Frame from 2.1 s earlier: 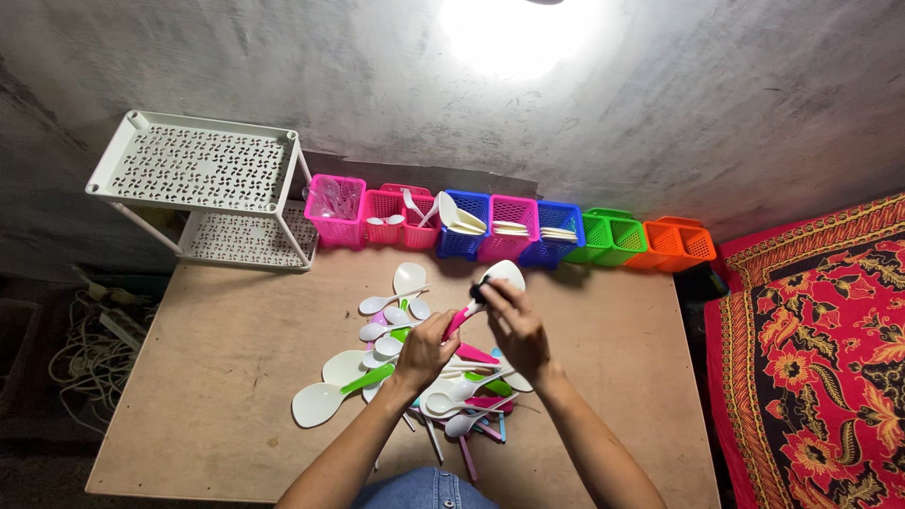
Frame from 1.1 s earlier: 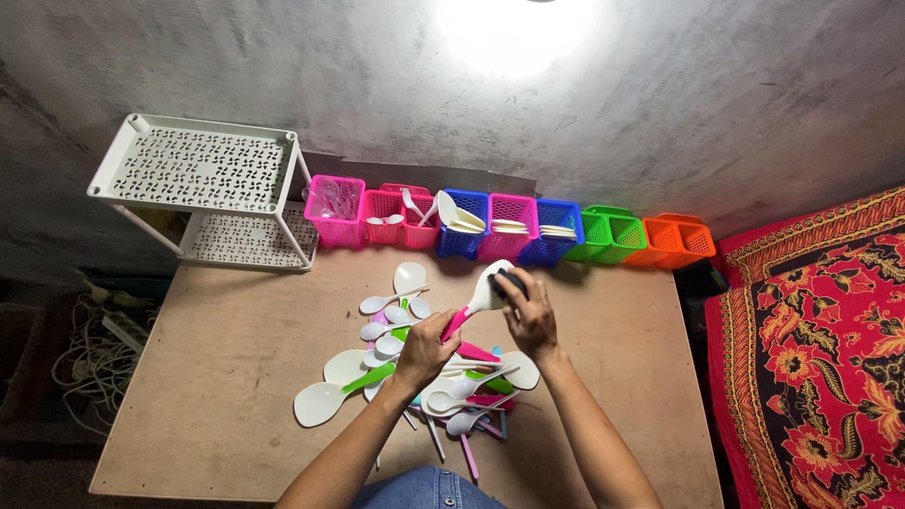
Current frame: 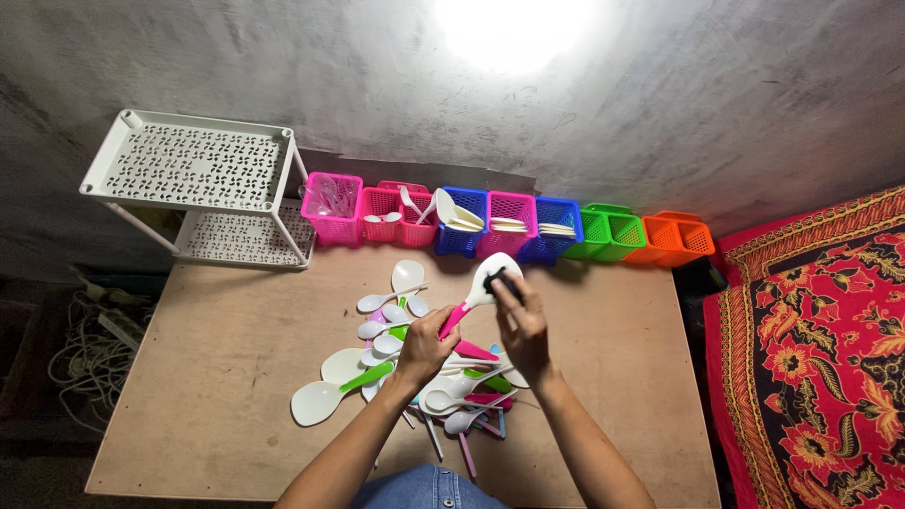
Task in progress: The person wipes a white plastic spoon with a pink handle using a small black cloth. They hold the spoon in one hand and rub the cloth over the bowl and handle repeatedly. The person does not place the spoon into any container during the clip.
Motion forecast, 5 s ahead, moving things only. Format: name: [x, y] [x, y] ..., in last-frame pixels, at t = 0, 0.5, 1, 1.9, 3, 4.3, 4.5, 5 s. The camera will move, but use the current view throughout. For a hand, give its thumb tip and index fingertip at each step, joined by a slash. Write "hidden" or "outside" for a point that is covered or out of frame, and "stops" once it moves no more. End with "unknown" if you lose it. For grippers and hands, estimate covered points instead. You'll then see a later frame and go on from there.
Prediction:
small black cloth: [498, 281] [541, 269] [509, 282] [533, 264] [476, 304] [509, 273] [480, 304] [515, 274]
right hand: [500, 303]/[497, 282] [541, 281]/[539, 260] [504, 294]/[497, 273] [533, 273]/[534, 252] [474, 326]/[457, 308] [512, 295]/[506, 272] [486, 321]/[469, 300] [518, 294]/[514, 269]

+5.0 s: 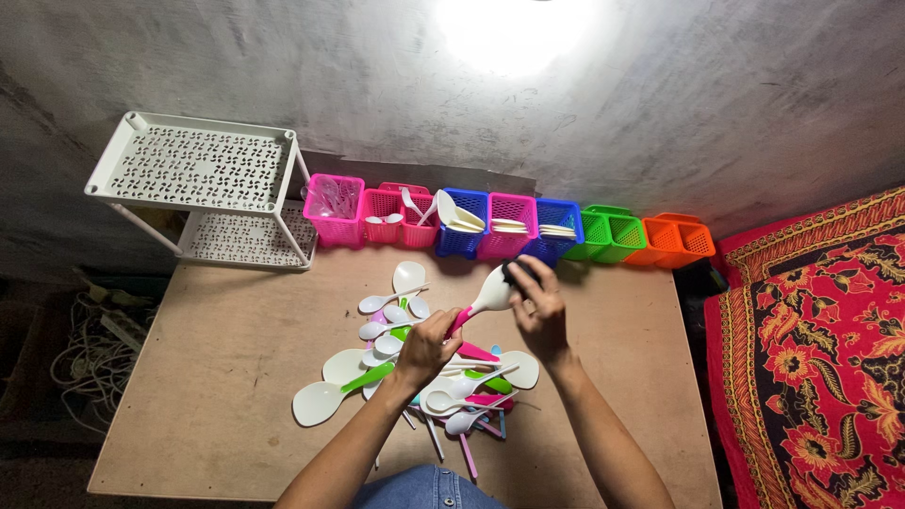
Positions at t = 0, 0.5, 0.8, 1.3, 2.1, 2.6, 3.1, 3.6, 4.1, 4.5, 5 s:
small black cloth: [515, 273] [535, 262] [484, 292] [543, 258] [522, 266] [533, 270] [487, 301] [500, 280] [541, 266] [490, 295] [514, 277]
right hand: [518, 293]/[515, 268] [535, 270]/[529, 252] [493, 310]/[483, 292] [541, 269]/[539, 249] [522, 281]/[520, 262] [534, 278]/[533, 257] [485, 322]/[467, 301] [504, 305]/[498, 280] [542, 273]/[540, 253] [493, 318]/[479, 294] [519, 301]/[513, 278]

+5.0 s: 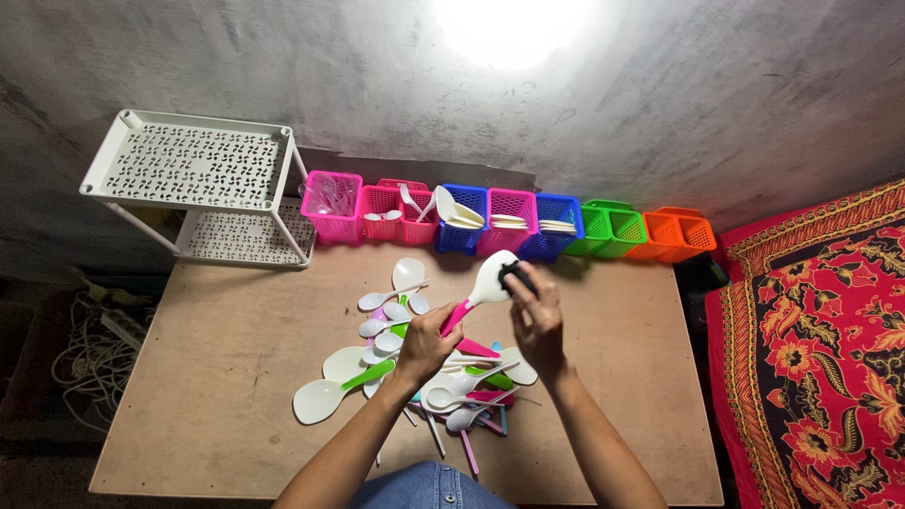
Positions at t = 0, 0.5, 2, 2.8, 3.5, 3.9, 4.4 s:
small black cloth: [512, 276] [538, 264] [536, 256] [522, 256] [531, 258] [504, 271] [477, 296]
right hand: [517, 300]/[510, 277] [541, 274]/[534, 252] [537, 265]/[538, 245] [526, 273]/[526, 250] [526, 272]/[525, 251] [503, 284]/[498, 269] [483, 321]/[467, 302]

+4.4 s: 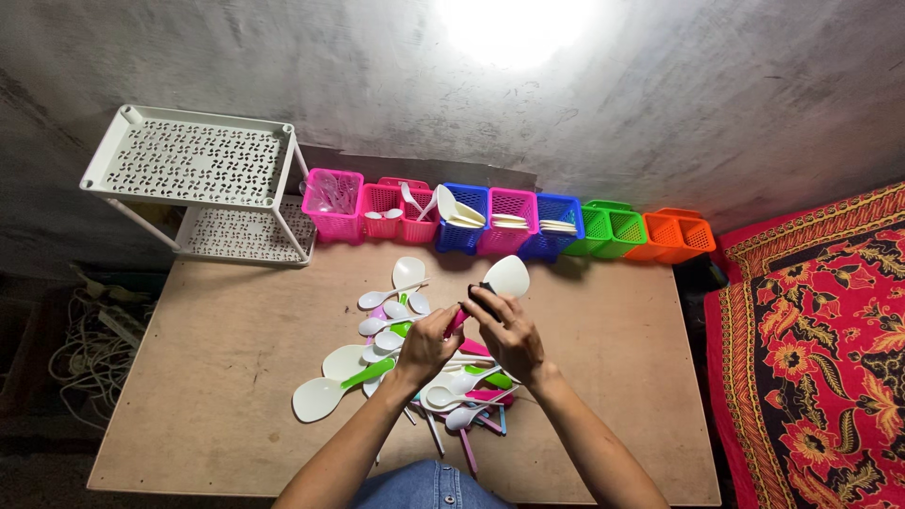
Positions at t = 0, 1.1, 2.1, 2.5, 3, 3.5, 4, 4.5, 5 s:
small black cloth: [479, 296] [539, 266] [489, 294] [534, 272] [487, 294] [503, 283] [541, 264] [505, 283] [480, 294]
right hand: [484, 321]/[469, 301] [540, 274]/[539, 253] [486, 316]/[486, 291] [534, 281]/[532, 259] [491, 314]/[478, 293] [504, 305]/[503, 277] [540, 274]/[539, 253] [506, 298]/[495, 276] [488, 318]/[479, 293]

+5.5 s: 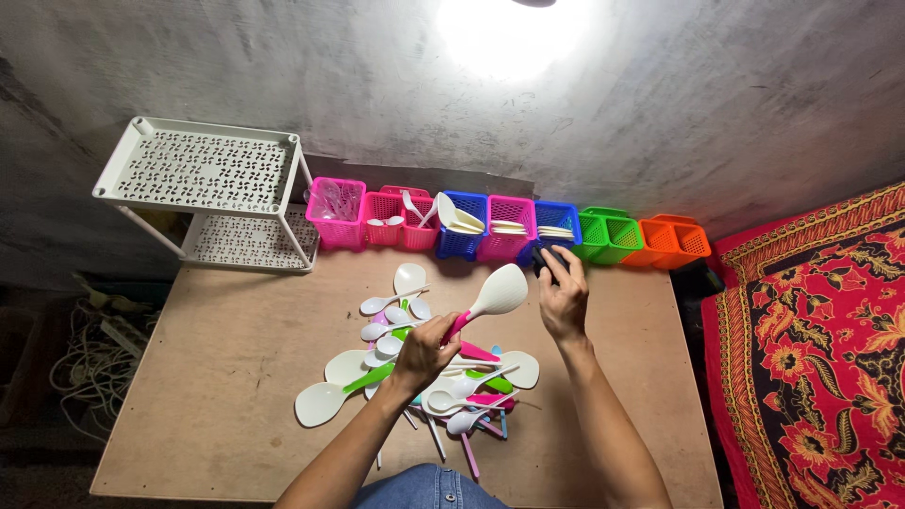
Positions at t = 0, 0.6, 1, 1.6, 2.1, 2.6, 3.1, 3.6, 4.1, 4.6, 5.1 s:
small black cloth: [544, 257] [540, 265] [474, 300] [479, 294] [541, 259] [528, 267] [477, 297] [501, 282] [539, 262] [518, 278] [474, 298]
right hand: [543, 270]/[543, 249] [541, 274]/[536, 254] [480, 321]/[471, 298] [487, 317]/[479, 294] [539, 273]/[539, 254] [531, 276]/[524, 258] [486, 319]/[472, 299] [503, 301]/[499, 281] [537, 273]/[534, 254] [517, 291]/[510, 270] [481, 318]/[471, 296]

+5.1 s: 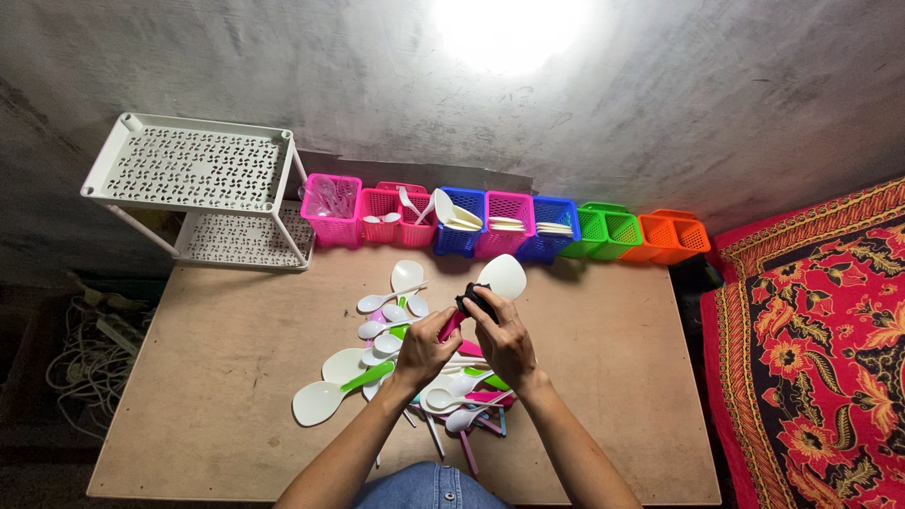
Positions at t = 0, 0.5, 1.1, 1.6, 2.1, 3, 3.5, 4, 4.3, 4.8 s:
small black cloth: [474, 300] [545, 268] [542, 265] [522, 274] [476, 298] [529, 268] [477, 297] [516, 271] [491, 286] [488, 285]
right hand: [480, 319]/[471, 297] [536, 282]/[535, 262] [544, 278]/[543, 257] [522, 286]/[518, 264] [483, 317]/[471, 296] [527, 282]/[520, 259] [483, 321]/[469, 299] [521, 287]/[519, 263] [494, 305]/[480, 285] [492, 308]/[486, 284]

